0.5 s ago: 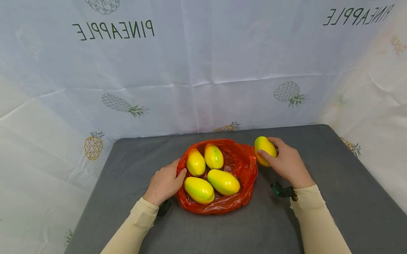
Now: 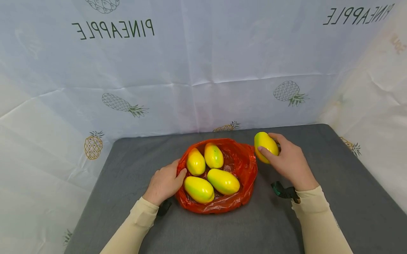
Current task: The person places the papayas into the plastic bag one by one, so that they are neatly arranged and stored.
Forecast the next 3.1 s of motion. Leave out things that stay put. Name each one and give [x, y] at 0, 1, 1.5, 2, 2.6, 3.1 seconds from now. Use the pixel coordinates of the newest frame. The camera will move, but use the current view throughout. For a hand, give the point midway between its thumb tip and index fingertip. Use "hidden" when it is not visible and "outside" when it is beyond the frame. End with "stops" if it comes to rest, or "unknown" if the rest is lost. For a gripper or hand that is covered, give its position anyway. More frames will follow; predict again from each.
yellow papaya: [266, 147] [250, 146] [230, 150] [225, 156] stops
right hand: [266, 142] [249, 142] [227, 147] [222, 153] [225, 154] [228, 154]

